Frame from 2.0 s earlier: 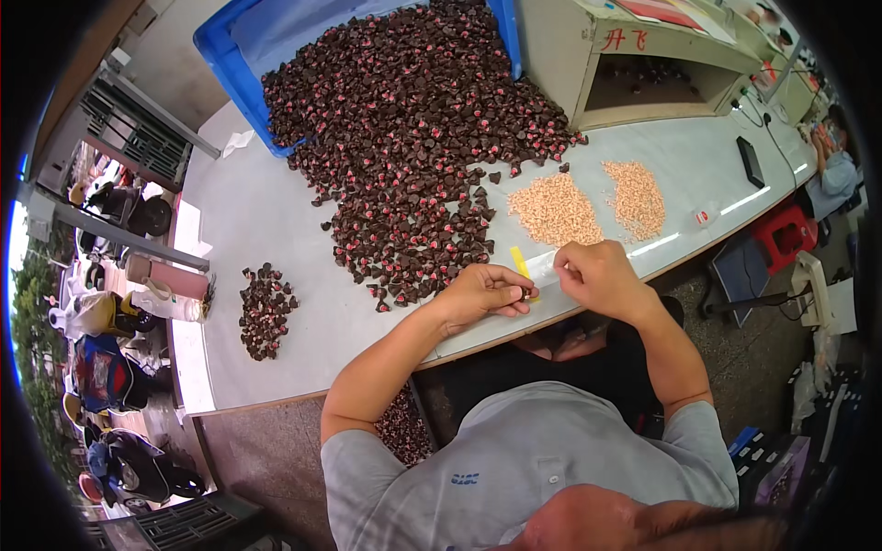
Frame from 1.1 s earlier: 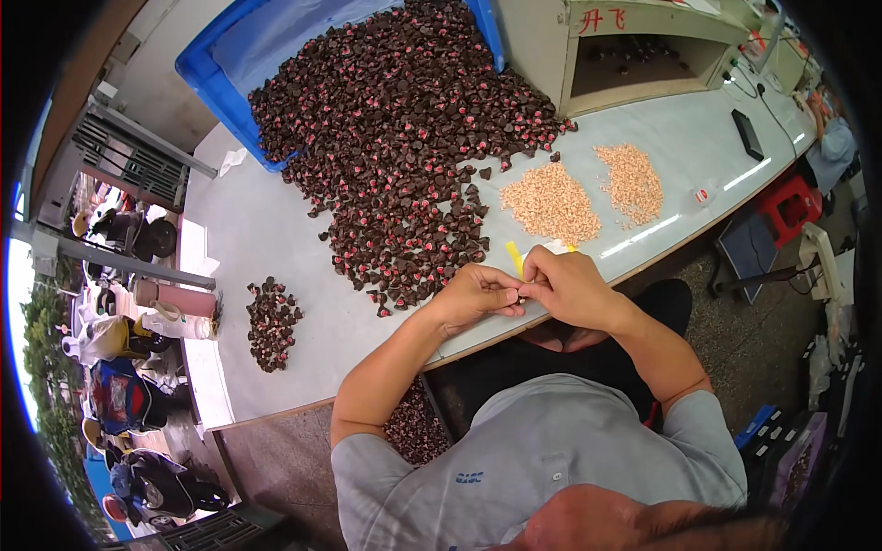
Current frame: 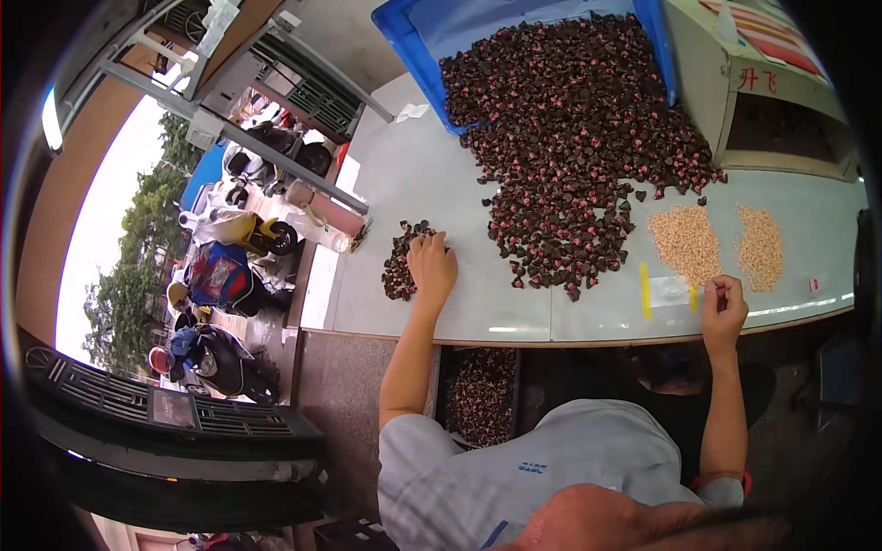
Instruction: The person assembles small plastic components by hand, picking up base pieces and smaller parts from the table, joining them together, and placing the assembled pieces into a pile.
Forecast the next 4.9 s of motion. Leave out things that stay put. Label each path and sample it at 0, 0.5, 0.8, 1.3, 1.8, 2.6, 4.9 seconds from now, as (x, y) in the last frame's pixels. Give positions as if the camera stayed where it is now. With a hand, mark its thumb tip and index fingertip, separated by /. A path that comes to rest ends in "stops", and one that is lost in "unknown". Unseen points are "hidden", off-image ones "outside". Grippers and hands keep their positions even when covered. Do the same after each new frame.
dark brown and pink plastic base piece: hidden (495, 254) (473, 255) (591, 286) (633, 307) (634, 310) (643, 310)
left hand: (448, 249)/(443, 234) (500, 261)/(497, 250) (478, 261)/(478, 246) (595, 290)/(597, 280) (632, 313)/(639, 306) (630, 317)/(638, 310) (639, 308)/(644, 306)
right hand: (710, 283)/(714, 283) (712, 282)/(716, 284) (708, 281)/(710, 281) (702, 295)/(703, 292) (699, 292)/(703, 291) (701, 296)/(704, 293) (689, 292)/(693, 287)

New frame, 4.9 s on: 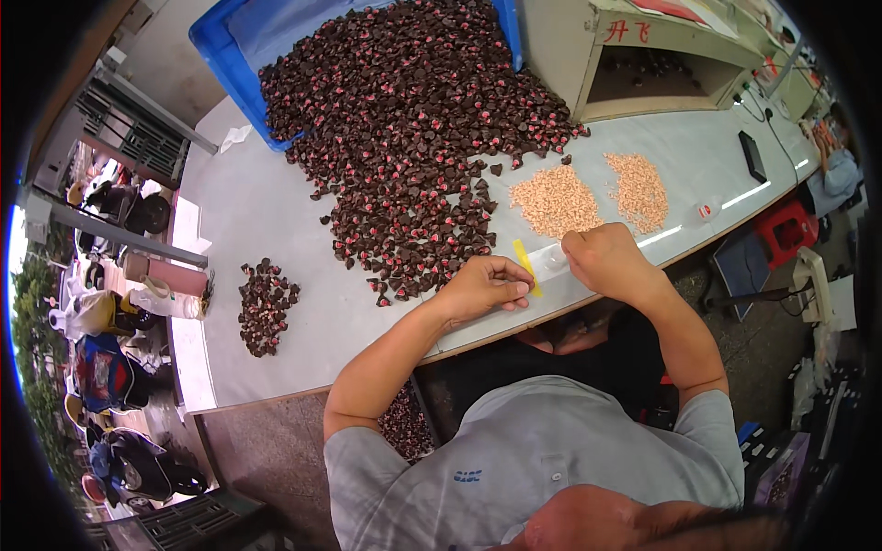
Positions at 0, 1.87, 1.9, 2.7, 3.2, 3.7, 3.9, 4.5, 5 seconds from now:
right hand: (575, 255)/(578, 249) (648, 231)/(647, 230) (652, 231)/(650, 230) (630, 236)/(631, 236) (601, 262)/(603, 259) (537, 293)/(542, 287) (537, 297)/(542, 291) (537, 295)/(541, 288) (570, 253)/(577, 250)

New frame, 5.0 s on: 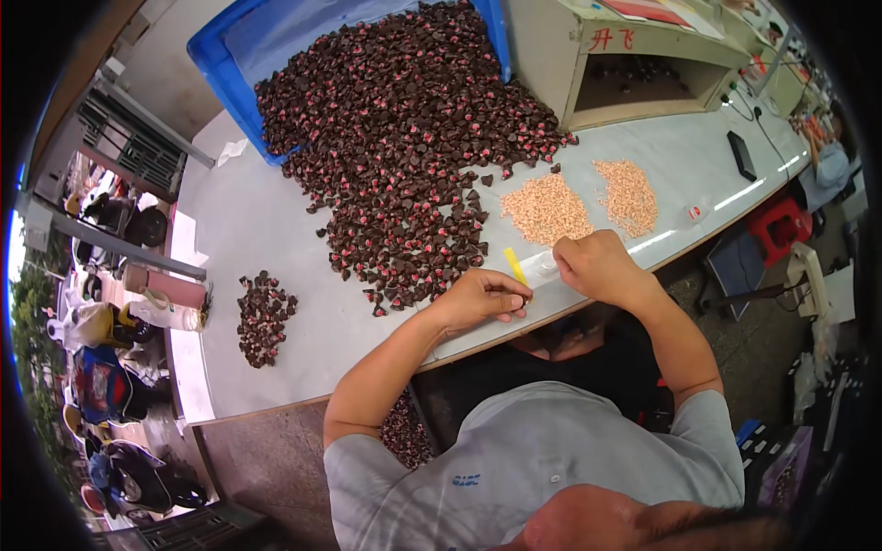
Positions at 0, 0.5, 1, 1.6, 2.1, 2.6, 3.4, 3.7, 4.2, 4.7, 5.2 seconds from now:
dark brown and pink plastic base piece: (526, 298) (526, 293) (521, 292) (520, 297) (508, 282) hidden hidden hidden hidden hidden hidden
dark brown and pink plastic base piece: hidden hidden hidden hidden hidden hidden (331, 270) (434, 275) (523, 297) (521, 307) (526, 309)
left hand: (523, 300)/(529, 294) (520, 290)/(528, 285) (516, 287)/(524, 284) (517, 298)/(524, 295) (506, 278)/(511, 274) (303, 276)/(292, 260) (333, 276)/(325, 266) (424, 276)/(425, 263) (516, 300)/(523, 292) (516, 308)/(522, 302) (525, 307)/(529, 306)
right hand: (562, 260)/(568, 256) (567, 260)/(572, 257) (533, 288)/(537, 283) (523, 295)/(534, 280) (596, 235)/(600, 234) (591, 237)/(595, 236) (592, 238)/(595, 237) (587, 250)/(587, 244) (577, 255)/(579, 253) (575, 253)/(577, 253) (533, 303)/(539, 297)

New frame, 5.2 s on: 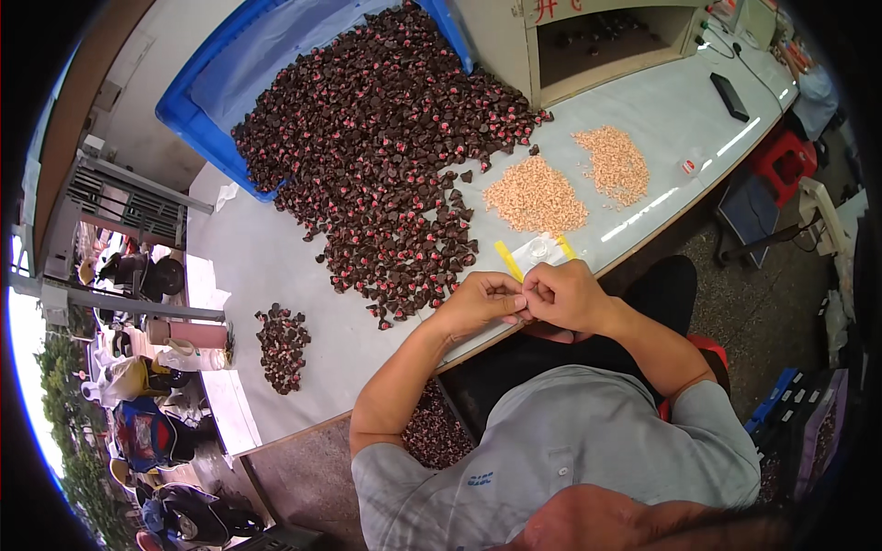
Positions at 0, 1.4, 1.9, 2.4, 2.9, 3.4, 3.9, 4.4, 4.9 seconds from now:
dark brown and pink plastic base piece: (525, 300) (527, 293) (527, 296) (530, 292) (529, 287) (523, 277) (519, 281) stops
left hand: (524, 299)/(529, 296) (525, 290)/(530, 291) (526, 295)/(529, 295) (526, 294)/(531, 292) (524, 289)/(531, 279) (517, 277)/(526, 267) (513, 280)/(522, 271) stops
right hand: (530, 294)/(535, 286) (534, 288)/(533, 281) (530, 292)/(535, 285) (537, 289)/(538, 284) (557, 243)/(560, 239) (552, 249)/(553, 244) (531, 276)/(532, 271) (540, 272)/(540, 269) (620, 210)/(622, 210)

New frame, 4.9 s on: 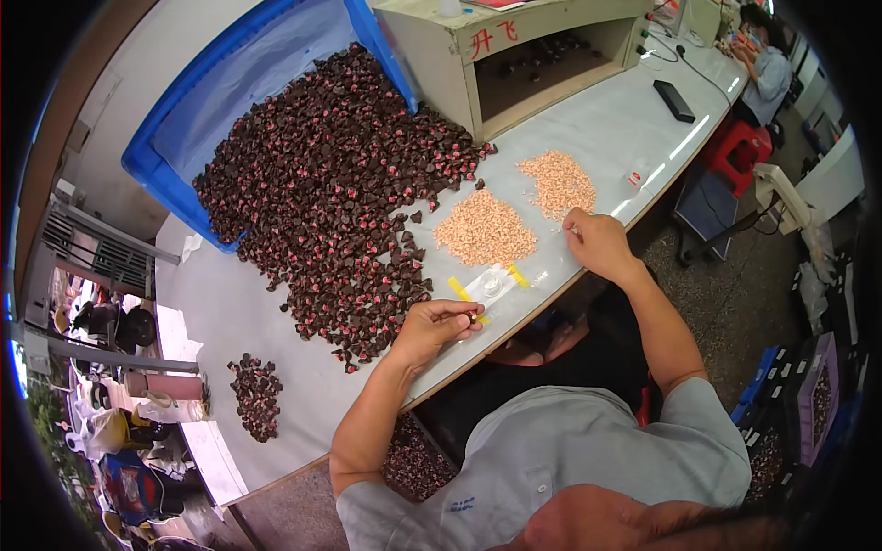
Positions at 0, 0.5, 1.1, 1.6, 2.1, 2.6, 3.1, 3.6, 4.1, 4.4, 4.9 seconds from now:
dark brown and pink plastic base piece: (473, 317) (476, 318) (482, 328) (484, 325) (486, 322) (484, 316) (479, 312) (477, 316) (474, 314) (443, 293) hidden
left hand: (468, 316)/(476, 306) (473, 318)/(479, 309) (478, 324)/(484, 323) (482, 326)/(482, 324) (483, 323)/(488, 317) (481, 315)/(488, 307) (474, 309)/(483, 304) (472, 312)/(481, 307) (467, 311)/(478, 307) (436, 292)/(443, 285) (286, 366)/(275, 357)
right hand: (571, 230)/(573, 230) (564, 232)/(568, 230) (484, 323)/(489, 319) (491, 320)/(491, 315) (504, 296)/(505, 292) (509, 273)/(514, 270) (493, 303)/(493, 298) (484, 306)/(488, 296) (494, 285)/(503, 275) (551, 233)/(556, 231) (542, 231)/(546, 231)

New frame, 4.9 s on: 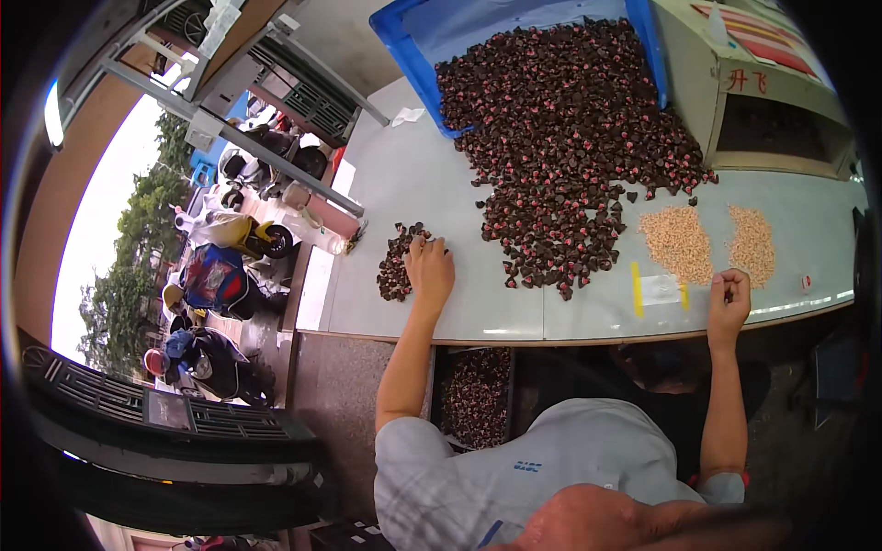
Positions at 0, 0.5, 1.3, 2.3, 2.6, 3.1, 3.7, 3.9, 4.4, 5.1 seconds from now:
dark brown and pink plastic base piece: hidden (485, 242) (605, 291) (629, 320) (634, 323) (635, 313) (633, 323) (633, 322) (636, 317) (636, 308)
left hand: (449, 252)/(444, 239) (487, 248)/(484, 239) (601, 294)/(609, 285) (625, 318)/(632, 316) (632, 319)/(638, 319) (632, 310)/(635, 312) (630, 321)/(631, 324) (631, 321)/(631, 325) (635, 316)/(637, 320) (634, 303)/(642, 301)
right hand: (718, 274)/(721, 277) (721, 277)/(725, 279) (688, 293)/(689, 289) (685, 304)/(688, 300) (657, 316)/(662, 313) (639, 313)/(644, 311) (640, 325)/(642, 318) (640, 325)/(643, 320) (664, 308)/(667, 304) (678, 289)/(684, 287)

